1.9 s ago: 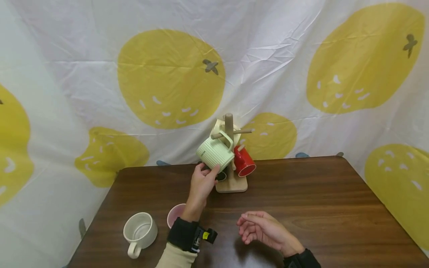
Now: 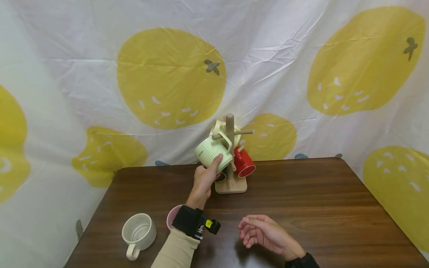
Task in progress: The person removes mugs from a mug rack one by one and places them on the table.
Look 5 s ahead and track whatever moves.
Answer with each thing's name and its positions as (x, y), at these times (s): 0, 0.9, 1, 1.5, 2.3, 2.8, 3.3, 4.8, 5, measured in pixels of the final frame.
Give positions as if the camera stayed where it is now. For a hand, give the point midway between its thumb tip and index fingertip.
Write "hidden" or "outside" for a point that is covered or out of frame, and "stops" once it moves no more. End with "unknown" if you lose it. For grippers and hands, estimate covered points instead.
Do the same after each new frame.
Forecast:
light green ribbed mug: (213, 154) (208, 155) (207, 155) (206, 157) (211, 165) (215, 174) (219, 180) (222, 193) (222, 194)
left hand: (216, 156) (210, 156) (210, 157) (207, 158) (208, 164) (213, 173) (216, 183) (217, 194) (218, 194)
right hand: (238, 217) (237, 219) (236, 219) (236, 220) (236, 220) (236, 218) (238, 215) (239, 205) (239, 203)

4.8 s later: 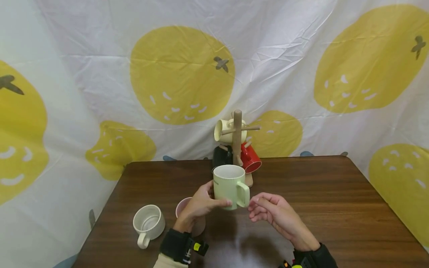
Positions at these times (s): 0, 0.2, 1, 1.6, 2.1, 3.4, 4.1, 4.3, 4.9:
light green ribbed mug: (230, 187) (230, 188) (234, 192) (235, 195) (236, 195) (239, 195) (236, 199) (234, 200) (228, 206)
left hand: (225, 187) (225, 188) (227, 191) (228, 195) (229, 196) (231, 216) (223, 229) (222, 231) (219, 233)
right hand: (246, 197) (246, 196) (242, 198) (241, 203) (242, 205) (241, 206) (236, 208) (233, 210) (224, 216)

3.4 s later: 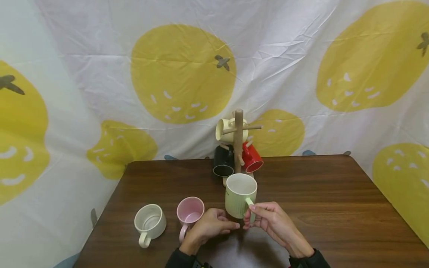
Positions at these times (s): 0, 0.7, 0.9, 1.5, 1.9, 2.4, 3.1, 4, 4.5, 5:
light green ribbed mug: (241, 195) (237, 199) (235, 200) (229, 206) (226, 207) (223, 209) stops
left hand: (232, 216) (224, 228) (223, 230) (220, 232) (219, 232) (218, 234) (216, 237) (214, 236) (217, 235) (217, 232)
right hand: (242, 206) (237, 208) (234, 210) (225, 215) (221, 219) (217, 223) (214, 229) (224, 225) (237, 209) (240, 184)

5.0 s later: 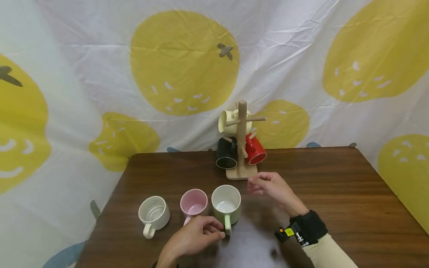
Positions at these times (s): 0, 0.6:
left hand: (220, 225) (210, 231)
right hand: (243, 177) (240, 156)

